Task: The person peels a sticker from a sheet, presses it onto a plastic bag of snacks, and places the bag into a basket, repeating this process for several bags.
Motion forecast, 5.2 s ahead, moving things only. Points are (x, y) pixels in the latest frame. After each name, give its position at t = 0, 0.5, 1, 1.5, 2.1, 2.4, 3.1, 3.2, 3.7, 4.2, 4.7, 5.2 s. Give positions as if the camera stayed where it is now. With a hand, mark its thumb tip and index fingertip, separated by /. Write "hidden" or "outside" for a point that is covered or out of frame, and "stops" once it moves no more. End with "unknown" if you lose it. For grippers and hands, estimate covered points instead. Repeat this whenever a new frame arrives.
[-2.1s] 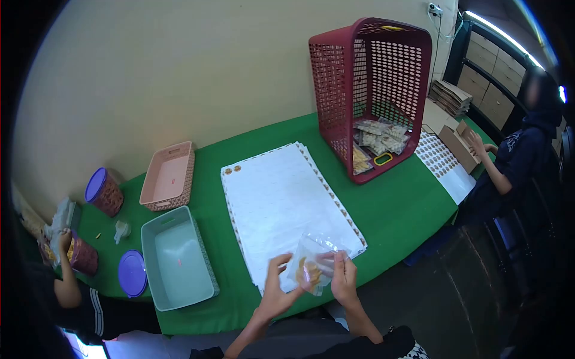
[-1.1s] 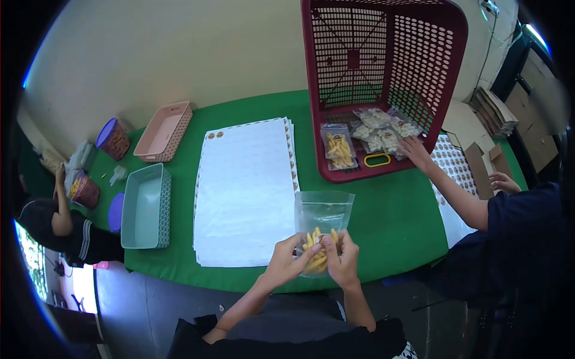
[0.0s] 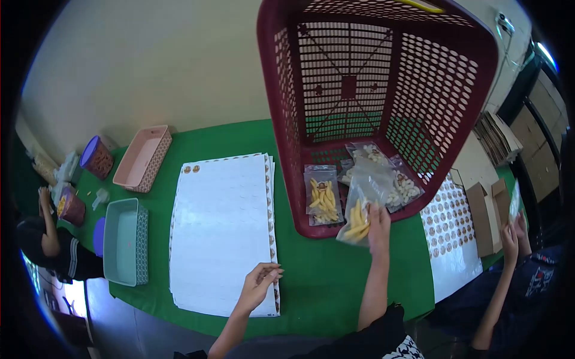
clear bag of yellow snack sticks: (364, 208) (320, 185) (320, 188) (322, 196) (316, 212) stops
clear bag of yellow snack sticks: hidden hidden hidden (117, 257) (117, 257) (117, 257) (119, 251) (122, 249) (107, 251) (130, 247) (135, 247) (139, 247)
left hand: (275, 272)/(278, 267) (268, 269)/(271, 266) (269, 269)/(272, 266) (267, 275)/(270, 272) (217, 296)/(207, 286) (180, 303)/(172, 295) (127, 260)/(118, 253) (126, 258)/(119, 251) (103, 259)/(109, 248) (127, 258)/(127, 246) (131, 257)/(129, 244) (136, 257)/(136, 246)
right hand: (371, 203)/(364, 205) (324, 177)/(326, 184) (324, 184)/(336, 179) (329, 186)/(339, 182) (271, 316)/(273, 302) (254, 327)/(254, 311) (185, 301)/(188, 292) (176, 298)/(180, 289) (172, 278)/(178, 270) (176, 219)/(179, 208) (190, 187)/(194, 176) (189, 187)/(193, 175)

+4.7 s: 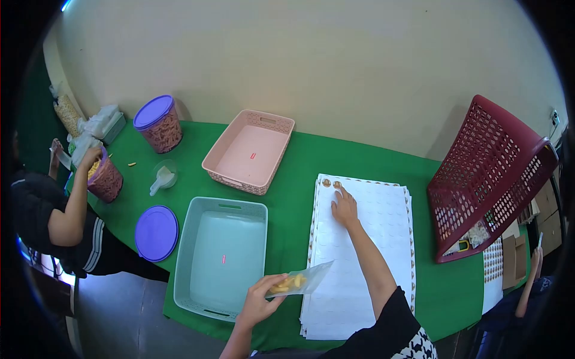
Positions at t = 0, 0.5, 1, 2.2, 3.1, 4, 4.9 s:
clear bag of yellow snack sticks: (298, 281) (298, 280) (298, 282) (347, 357) outside outside (460, 319)
round brown label sticker: (337, 185) (337, 185) (338, 185) outside outside outside (452, 323)
left hand: (284, 294)/(286, 277) (292, 293)/(288, 277) (294, 294)/(289, 278) outside/(341, 348) outside outside (463, 326)/(457, 322)
right hand: (333, 203)/(337, 192) (333, 204)/(338, 191) (333, 209)/(338, 190) outside outside outside (468, 320)/(454, 323)

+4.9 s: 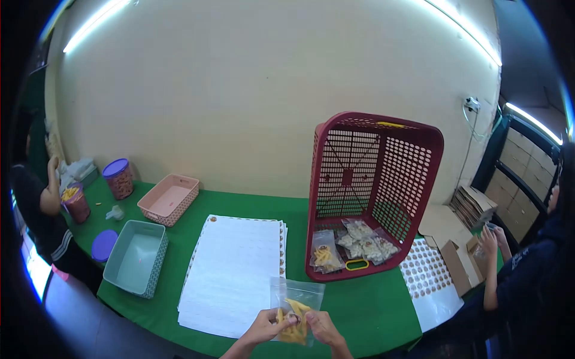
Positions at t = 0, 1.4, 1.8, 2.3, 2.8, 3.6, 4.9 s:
clear bag of yellow snack sticks: (296, 312) (313, 322) (316, 317) (316, 309) (322, 314) (317, 312) (324, 324)
round brown label sticker: (293, 319) (316, 326) (322, 321) (320, 313) (326, 316) hidden (329, 327)
left hand: (296, 319)/(295, 317) (311, 305)/(309, 308) (316, 304)/(312, 304) (311, 302)/(308, 300) (312, 309)/(305, 312) (311, 306)/(311, 300) (316, 310)/(314, 313)
right hand: (306, 314)/(300, 321) (317, 304)/(312, 299) (315, 301)/(315, 298) (319, 299)/(321, 298) (327, 300)/(327, 298) (329, 302)/(328, 298) (325, 308)/(322, 299)

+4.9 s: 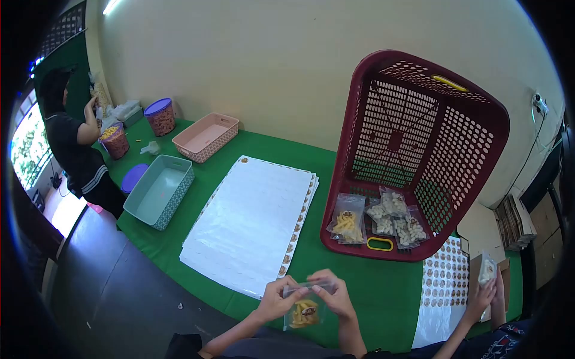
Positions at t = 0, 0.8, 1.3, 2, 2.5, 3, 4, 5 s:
clear bag of yellow snack sticks: (305, 306) (299, 282) (303, 294) (326, 257) (314, 271) (312, 277) (294, 326) (358, 219)
round brown label sticker: (308, 311) hidden hidden hidden (315, 276) (312, 282) (298, 331) hidden
left hand: (301, 287)/(299, 289) (308, 291)/(301, 265) (298, 284)/(302, 282) (304, 276)/(297, 260) (309, 275)/(310, 271) (305, 280)/(307, 277) (311, 299)/(302, 307) (240, 291)/(234, 280)
right hand: (313, 288)/(315, 277) (320, 282)/(312, 274) (320, 281)/(321, 282) (317, 275)/(322, 266) (320, 273)/(318, 276) (316, 277)/(313, 280) (316, 302)/(311, 310) (361, 218)/(369, 216)

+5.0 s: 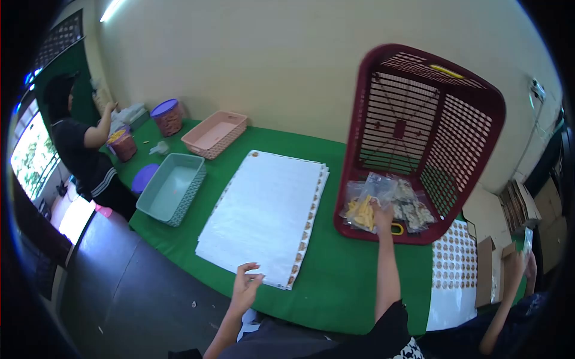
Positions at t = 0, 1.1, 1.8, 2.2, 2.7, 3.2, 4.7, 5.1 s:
clear bag of yellow snack sticks: (368, 204) (352, 210) stops
clear bag of yellow snack sticks: hidden hidden hidden hidden hidden hidden (170, 174) (165, 214)
round brown label sticker: (254, 153) (254, 153) (254, 153) (254, 153) (254, 153) (254, 151) (226, 210) (164, 184)
left hand: (261, 277)/(254, 266) (208, 224)/(208, 220) (213, 223)/(210, 222) (213, 223)/(210, 221) (213, 223)/(210, 222) (214, 223)/(210, 222) (158, 182)/(164, 174) (139, 211)/(177, 206)
right hand: (371, 202)/(379, 201) (255, 150)/(259, 146) (250, 166)/(255, 159) (250, 165)/(255, 159) (249, 165)/(254, 155) (253, 157)/(257, 147) (225, 214)/(226, 211) (167, 192)/(162, 185)

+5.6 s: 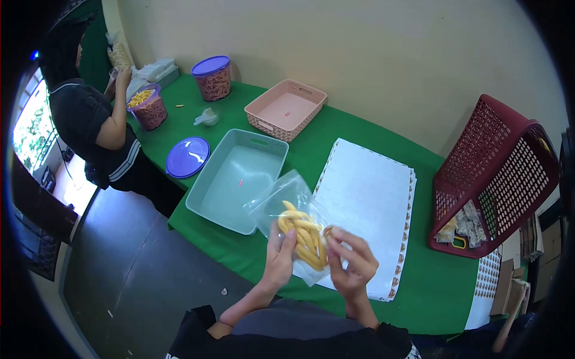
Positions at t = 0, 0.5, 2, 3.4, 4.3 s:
clear bag of yellow snack sticks: (296, 229) (303, 237) (323, 263) (403, 312) (417, 282)
round brown label sticker: (329, 232) (319, 246) (322, 270) (402, 318) hidden
left hand: (292, 231)/(295, 216) (289, 239)/(305, 224) (319, 265)/(320, 255) (415, 290)/(411, 290) (420, 284)/(415, 281)
right hand: (330, 246)/(333, 236) (315, 259)/(315, 253) (325, 270)/(320, 266) (399, 318)/(398, 304) (417, 281)/(418, 278)

